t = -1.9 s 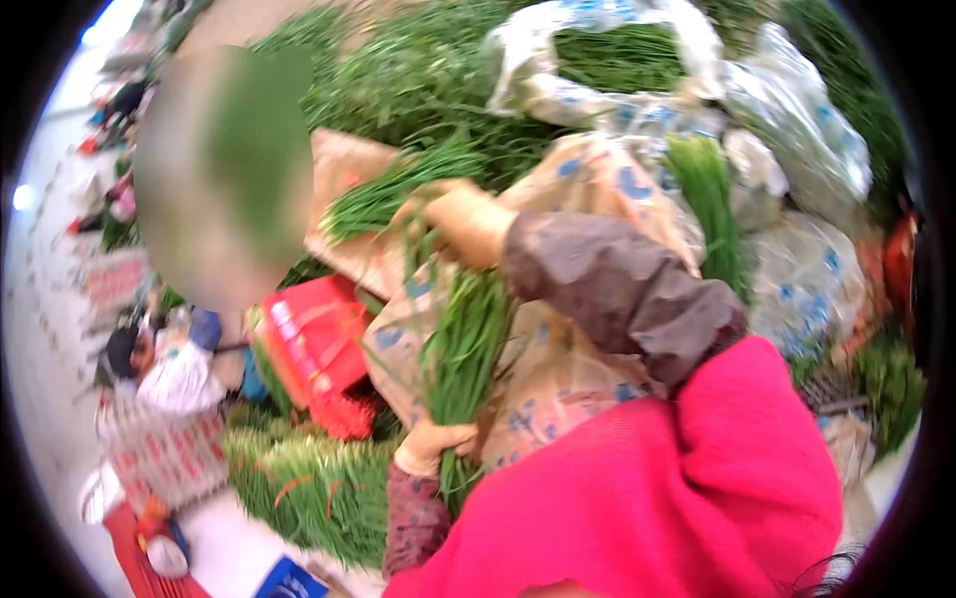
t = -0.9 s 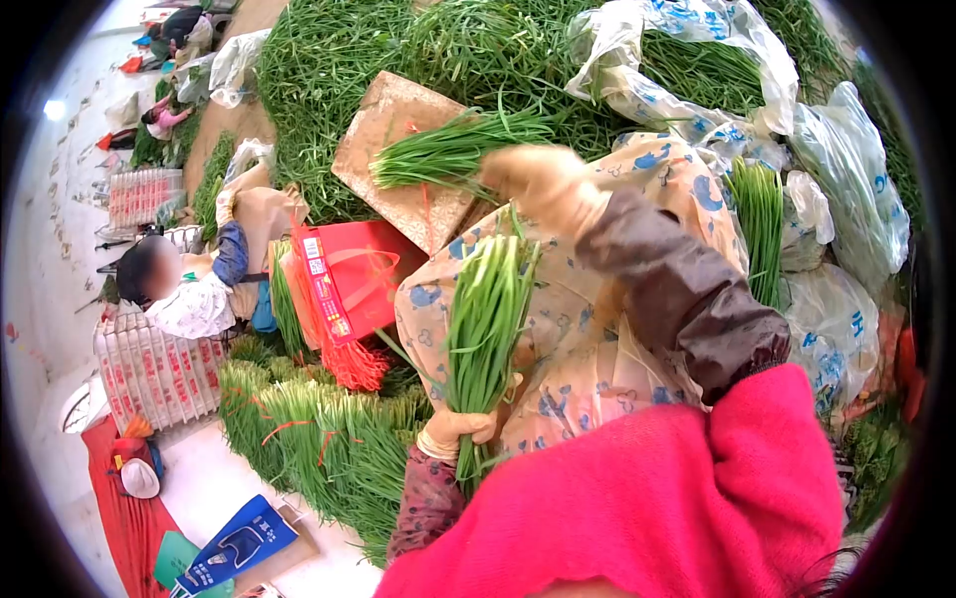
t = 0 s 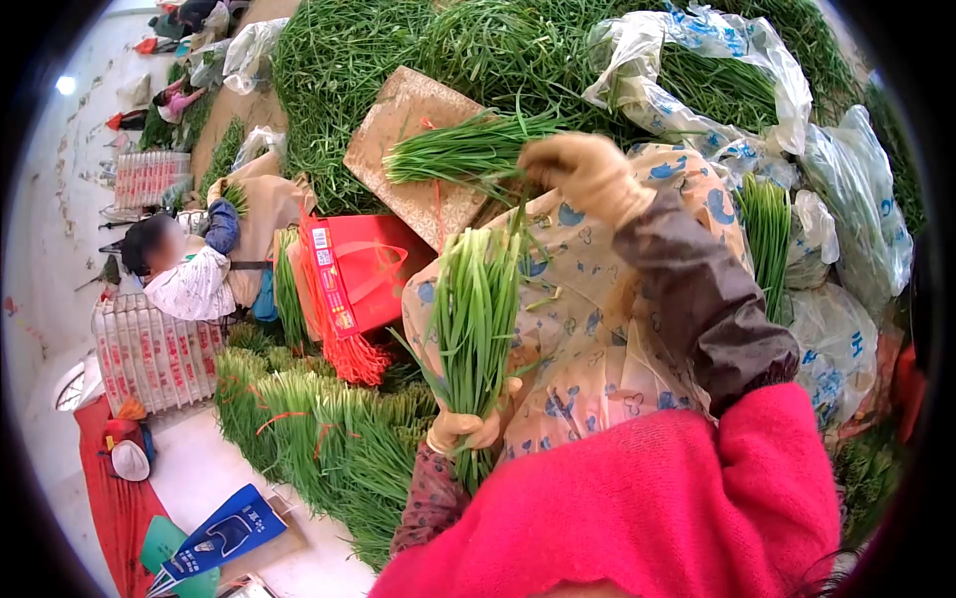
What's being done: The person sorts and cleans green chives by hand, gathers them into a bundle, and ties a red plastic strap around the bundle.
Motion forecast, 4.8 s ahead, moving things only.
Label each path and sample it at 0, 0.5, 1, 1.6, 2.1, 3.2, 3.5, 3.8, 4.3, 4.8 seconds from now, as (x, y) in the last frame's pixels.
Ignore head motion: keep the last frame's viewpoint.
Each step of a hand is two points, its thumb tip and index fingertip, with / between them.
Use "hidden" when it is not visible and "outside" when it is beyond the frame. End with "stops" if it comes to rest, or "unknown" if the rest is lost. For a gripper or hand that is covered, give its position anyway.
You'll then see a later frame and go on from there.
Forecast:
small bunch of green chives: (475, 326) (504, 326) (504, 327) (521, 334) (516, 323) (494, 341) (496, 337) (506, 338) (512, 338) (477, 348)
left hand: (476, 419)/(511, 377) (509, 404)/(507, 365) (509, 395)/(488, 344) (498, 400)/(508, 347) (478, 401)/(496, 352) (493, 418)/(489, 393) (501, 406)/(495, 384) (505, 405)/(502, 382) (503, 414)/(507, 389) (472, 429)/(501, 400)
right hand: (534, 174)/(525, 160) (524, 187)/(520, 187) (548, 242)/(543, 234) (524, 272)/(523, 264) (540, 273)/(528, 231) (553, 230)/(534, 207) (518, 277)/(519, 242) (525, 286)/(501, 251) (533, 276)/(507, 248) (533, 156)/(526, 134)

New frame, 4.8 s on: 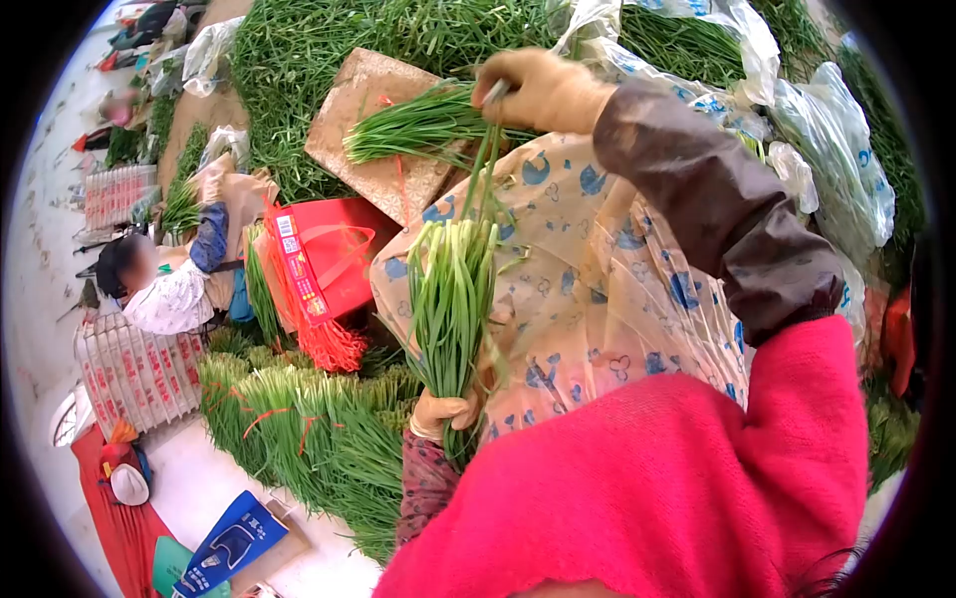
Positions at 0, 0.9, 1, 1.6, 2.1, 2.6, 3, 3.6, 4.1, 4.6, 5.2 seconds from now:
small bunch of green chives: (450, 317) (439, 296) (461, 289) (505, 205) outside (346, 132) (376, 203) (430, 155) (428, 138) (393, 134) hidden
stack of cleaned green chives: (426, 124) (426, 124) (426, 124) (426, 124) (426, 124) (426, 124) (426, 124) (426, 124) (426, 124) (410, 124) (446, 131)
left hand: (453, 403)/(480, 370) (461, 383)/(478, 326) (476, 377)/(495, 327) (537, 282)/(576, 246) (573, 287)/(556, 233) (330, 44)/(283, 32) (290, 165)/(272, 147) (370, 126)/(355, 126) (382, 119)/(383, 119) (354, 144)/(362, 141) (420, 151)/(429, 162)
right hand: (489, 111)/(481, 90) (473, 190)/(449, 166) (481, 204)/(439, 167) (478, 57)/(388, 51) outside (165, 159)/(166, 125) (428, 101)/(438, 104) (470, 136)/(478, 134) (460, 89)/(468, 63) (415, 143)/(383, 119) (423, 151)/(400, 134)

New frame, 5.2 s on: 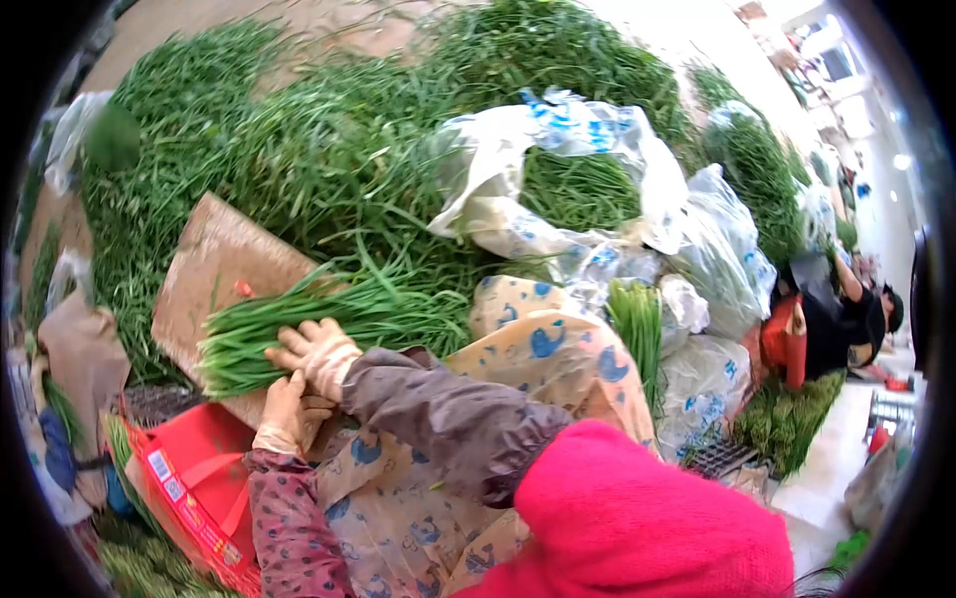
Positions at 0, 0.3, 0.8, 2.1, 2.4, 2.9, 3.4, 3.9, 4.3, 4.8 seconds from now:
large bunch of green chives: hidden hidden (577, 184) (555, 184) (555, 219) (557, 212) (531, 241) (534, 235) (579, 221) (608, 239)
clear plastic bag with blue print: (565, 182) (565, 182) (565, 182) (565, 182) (565, 182) (565, 182) (565, 184) (588, 189) stops
left hand: (298, 367)/(308, 374) (309, 367)/(315, 380) (383, 385)/(383, 401) (569, 204)/(577, 215) (548, 213)/(554, 228) (567, 225)/(568, 230) (506, 232)/(533, 233) (504, 225)/(543, 229) (573, 218)/(608, 235) (647, 258)/(640, 282)
right hand: (304, 372)/(273, 349) (363, 334)/(328, 306) (610, 190)/(617, 178) (579, 214)/(581, 204) (590, 200)/(589, 194) (586, 254)/(603, 226) (653, 199)/(648, 207) (585, 207)/(589, 205) (591, 223)/(591, 193) (629, 286)/(623, 245)

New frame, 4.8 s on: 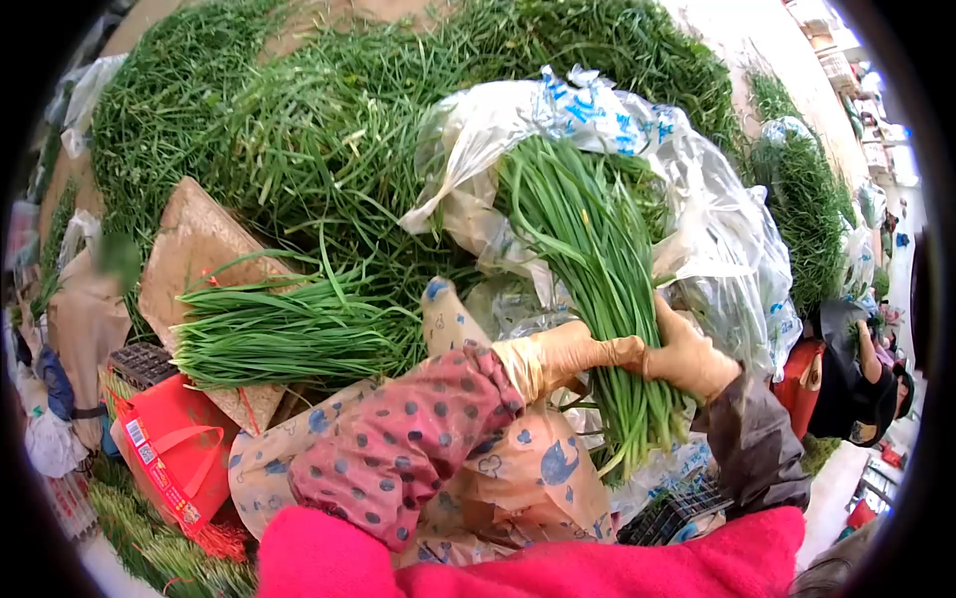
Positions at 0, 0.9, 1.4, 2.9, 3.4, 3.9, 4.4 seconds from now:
large bunch of green chives: (605, 292) (394, 58) (330, 238) (552, 523) (347, 525) (349, 569) (366, 577)
left hand: (645, 342)/(637, 348) (396, 215)/(425, 152) (374, 257)/(371, 217) (400, 540)/(594, 417) outside outside outside
right hand: (620, 357)/(628, 295) (369, 288)/(360, 174) (379, 288)/(350, 191) outside outside/(420, 575) (432, 505)/(410, 428) (533, 341)/(510, 339)

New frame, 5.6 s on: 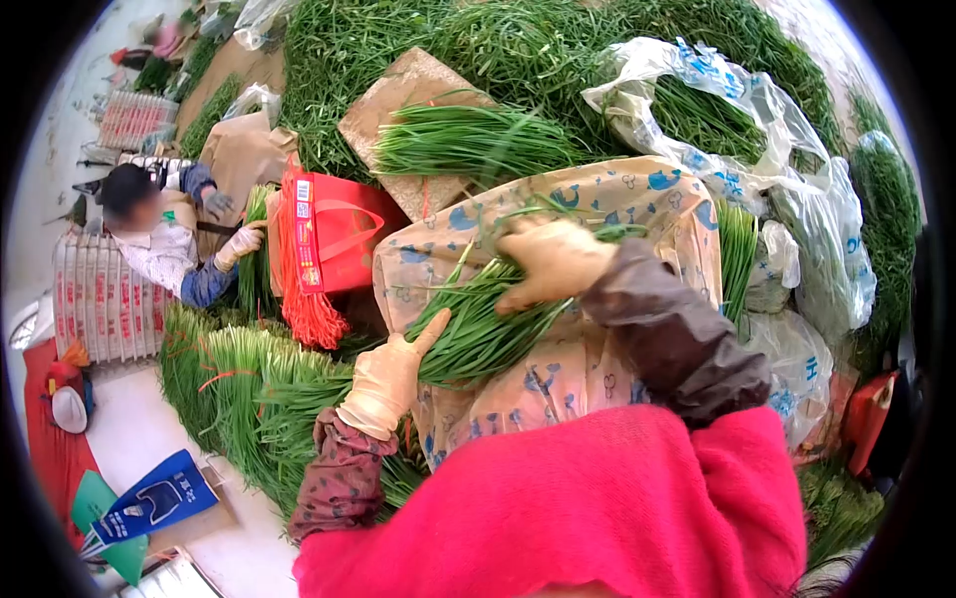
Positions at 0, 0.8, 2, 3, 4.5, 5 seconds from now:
large bunch of green chives: (471, 329) (463, 323) (467, 307) (434, 297) (448, 311) (464, 310)
left hand: (405, 379)/(444, 314) (385, 378)/(423, 333) (442, 408)/(450, 360) (445, 386)/(458, 357) (446, 417)/(460, 373) (453, 413)/(460, 360)
right hand: (512, 300)/(511, 248) (547, 205)/(571, 182) (491, 239)/(471, 184) (515, 265)/(529, 223) (613, 116)/(616, 106) (463, 215)/(449, 179)

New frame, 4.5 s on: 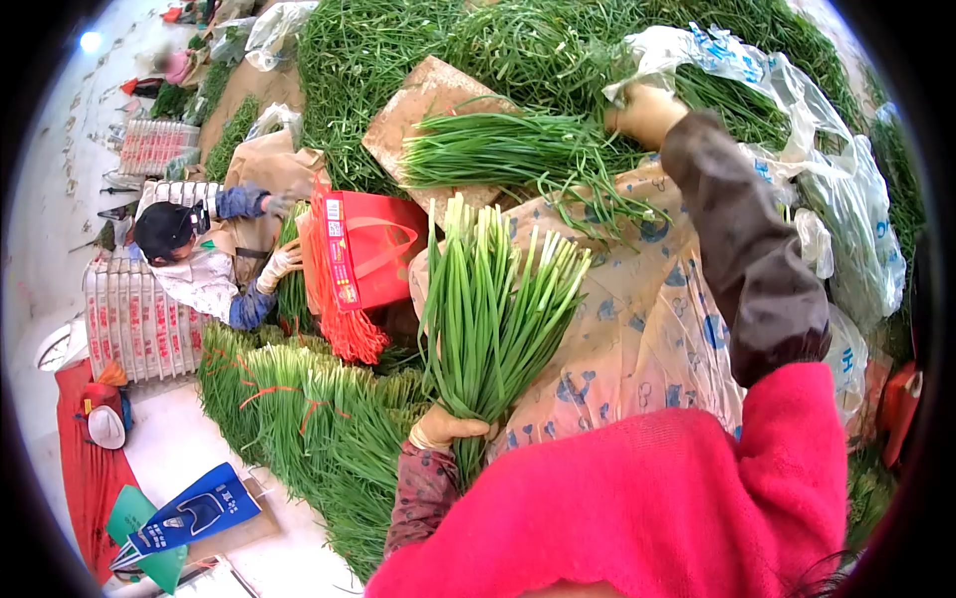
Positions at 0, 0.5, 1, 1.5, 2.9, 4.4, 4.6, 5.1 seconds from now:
large bunch of green chives: (485, 326) (500, 326) (498, 319) (495, 308) (535, 306) (530, 328) (531, 325) (522, 322)
left hand: (486, 431)/(500, 386) (493, 427)/(499, 373) (486, 426)/(496, 370) (485, 412)/(504, 375) (498, 397)/(495, 340) (500, 348)/(514, 330) (498, 344)/(509, 331) (504, 346)/(507, 324)
right hand: (636, 115)/(639, 104) (494, 233)/(476, 195) (553, 142)/(556, 107) (528, 178)/(532, 156) (555, 184)/(502, 206) (587, 237)/(572, 224) (619, 92)/(624, 71) (553, 290)/(558, 276)

